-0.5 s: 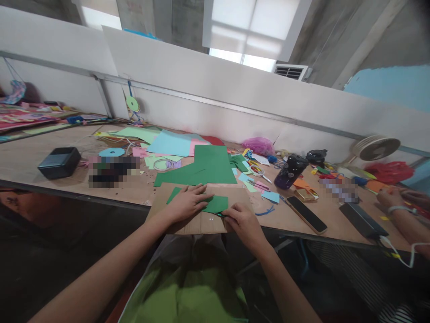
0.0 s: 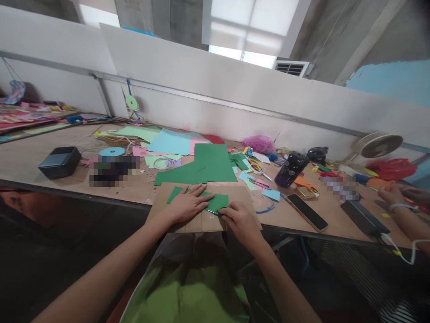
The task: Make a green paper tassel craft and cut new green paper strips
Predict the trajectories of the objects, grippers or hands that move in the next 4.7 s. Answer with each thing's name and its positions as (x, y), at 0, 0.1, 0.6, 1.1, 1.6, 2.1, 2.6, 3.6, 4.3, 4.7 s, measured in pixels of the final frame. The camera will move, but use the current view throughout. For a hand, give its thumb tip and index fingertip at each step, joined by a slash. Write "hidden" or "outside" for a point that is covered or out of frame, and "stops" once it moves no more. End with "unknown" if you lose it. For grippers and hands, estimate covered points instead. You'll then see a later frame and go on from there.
green craft knife: (219, 214) (217, 214) (217, 212) (218, 214) (244, 212) stops
right hand: (224, 215)/(218, 213) (222, 214)/(216, 213) (222, 214)/(216, 212) (226, 216)/(219, 213) (250, 213)/(244, 211) stops

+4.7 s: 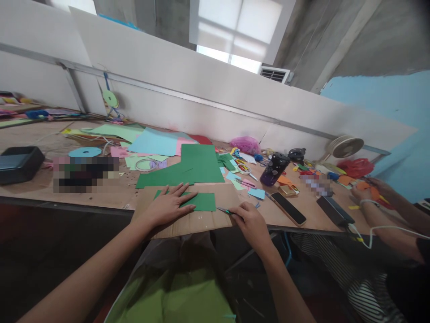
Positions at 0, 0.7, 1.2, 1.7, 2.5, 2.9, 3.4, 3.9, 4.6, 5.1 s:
folded green paper strip: hidden hidden (187, 201) (188, 201) (192, 200) (192, 200) (192, 200) (192, 203) stops
green craft knife: (228, 212) (228, 212) (228, 212) (228, 212) (205, 211) (204, 213) (195, 214) (190, 214) (168, 213) (212, 226)
right hand: (235, 214)/(229, 211) (235, 214)/(229, 212) (235, 215)/(229, 212) (234, 214)/(228, 211) (210, 214)/(206, 212) (209, 216)/(206, 217) (201, 215)/(198, 216) (195, 215)/(191, 217) (171, 215)/(169, 217) (218, 227)/(213, 224)

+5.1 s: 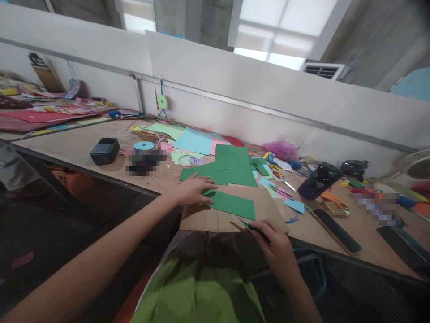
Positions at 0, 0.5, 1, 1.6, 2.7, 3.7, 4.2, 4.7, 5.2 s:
folded green paper strip: (227, 204) (232, 199) (209, 173) (212, 170) (206, 165) hidden hidden hidden hidden
green craft knife: (248, 227) (283, 236) (290, 239) (274, 216) hidden hidden (299, 208) stops
green paper sheet: (234, 167) (234, 167) (234, 167) (234, 167) (231, 162) (232, 166) (236, 185) (226, 200) (222, 195)
pile of green paper strips: (203, 172) (203, 172) (203, 172) (203, 172) (200, 163) (192, 163) stops
left hand: (213, 203)/(219, 188) (215, 203)/(217, 203) (201, 168)/(205, 164) (207, 170)/(206, 165) (203, 165)/(210, 164) (222, 163)/(227, 155) (223, 177)/(224, 183) (204, 190)/(198, 196) (205, 183)/(204, 180)
right hand: (255, 230)/(249, 226) (291, 248)/(286, 241) (300, 252)/(295, 243) (280, 218)/(273, 214) (249, 178)/(247, 180) (255, 168)/(249, 169) (261, 193)/(256, 193) (250, 191)/(247, 192) (238, 182)/(239, 180)

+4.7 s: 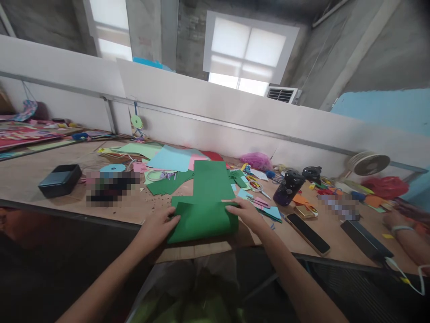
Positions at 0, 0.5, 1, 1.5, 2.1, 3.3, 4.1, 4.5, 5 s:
green paper sheet: (204, 221) (201, 214) (209, 219) (209, 225) (213, 226) (220, 211) (231, 213) (227, 214) (228, 215)
brown cardboard mat: (204, 246) (204, 246) (204, 246) (204, 246) (204, 246) (204, 246) (204, 231) (197, 231) (196, 243)
left hand: (179, 214)/(173, 222) (181, 205)/(180, 202) (216, 190)/(216, 189) (223, 190)/(221, 198) (227, 198)/(229, 201) (204, 198)/(202, 200) (184, 261)/(198, 247) (184, 240)/(190, 223) (201, 227)/(200, 224)
right hand: (226, 208)/(224, 209) (216, 200)/(217, 197) (225, 196)/(227, 194) (235, 193)/(234, 194) (236, 194)/(238, 189) (251, 191)/(249, 192) (261, 202)/(259, 202) (256, 201)/(255, 202) (256, 202)/(255, 203)

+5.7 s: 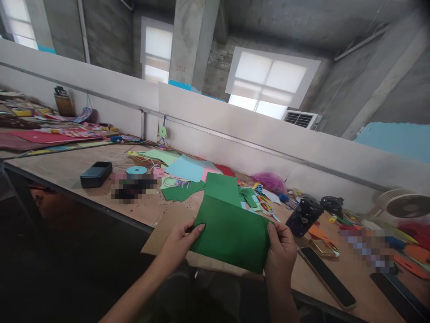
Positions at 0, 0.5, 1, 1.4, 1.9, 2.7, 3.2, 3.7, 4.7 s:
green paper sheet: (231, 233) (230, 234) (223, 228) (216, 235) (219, 237) (219, 234) (219, 236) (218, 237) (215, 231)
left hand: (207, 225)/(212, 224) (205, 226)/(210, 224) (200, 219)/(201, 223) (194, 226)/(191, 217) (216, 238)/(221, 232) (215, 249)/(224, 234) unknown
right hand: (271, 224)/(270, 226) (271, 225)/(269, 227) (257, 216)/(256, 219) (241, 222)/(239, 224) (240, 221)/(238, 223) (209, 272)/(211, 245) (238, 289)/(233, 263) (237, 226)/(237, 213) (240, 220)/(242, 218)

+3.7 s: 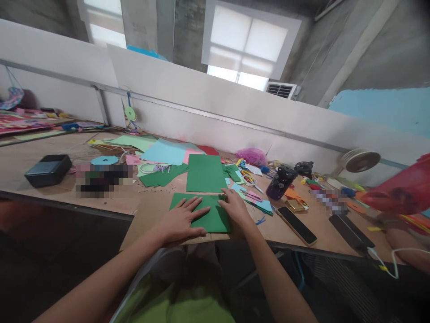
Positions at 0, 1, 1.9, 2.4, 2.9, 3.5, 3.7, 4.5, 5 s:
green paper sheet: (202, 214) (198, 209) stops
left hand: (205, 233)/(210, 208) (186, 188)/(182, 182) (183, 191)/(181, 190) (183, 190)/(180, 191) (180, 190)/(178, 184) (204, 224)/(205, 206) (204, 224)/(206, 206) (202, 223)/(205, 206) (179, 222)/(186, 207)
right hand: (221, 200)/(220, 189) (221, 195)/(224, 193) (226, 193)/(228, 197) (226, 192)/(229, 196) unknown

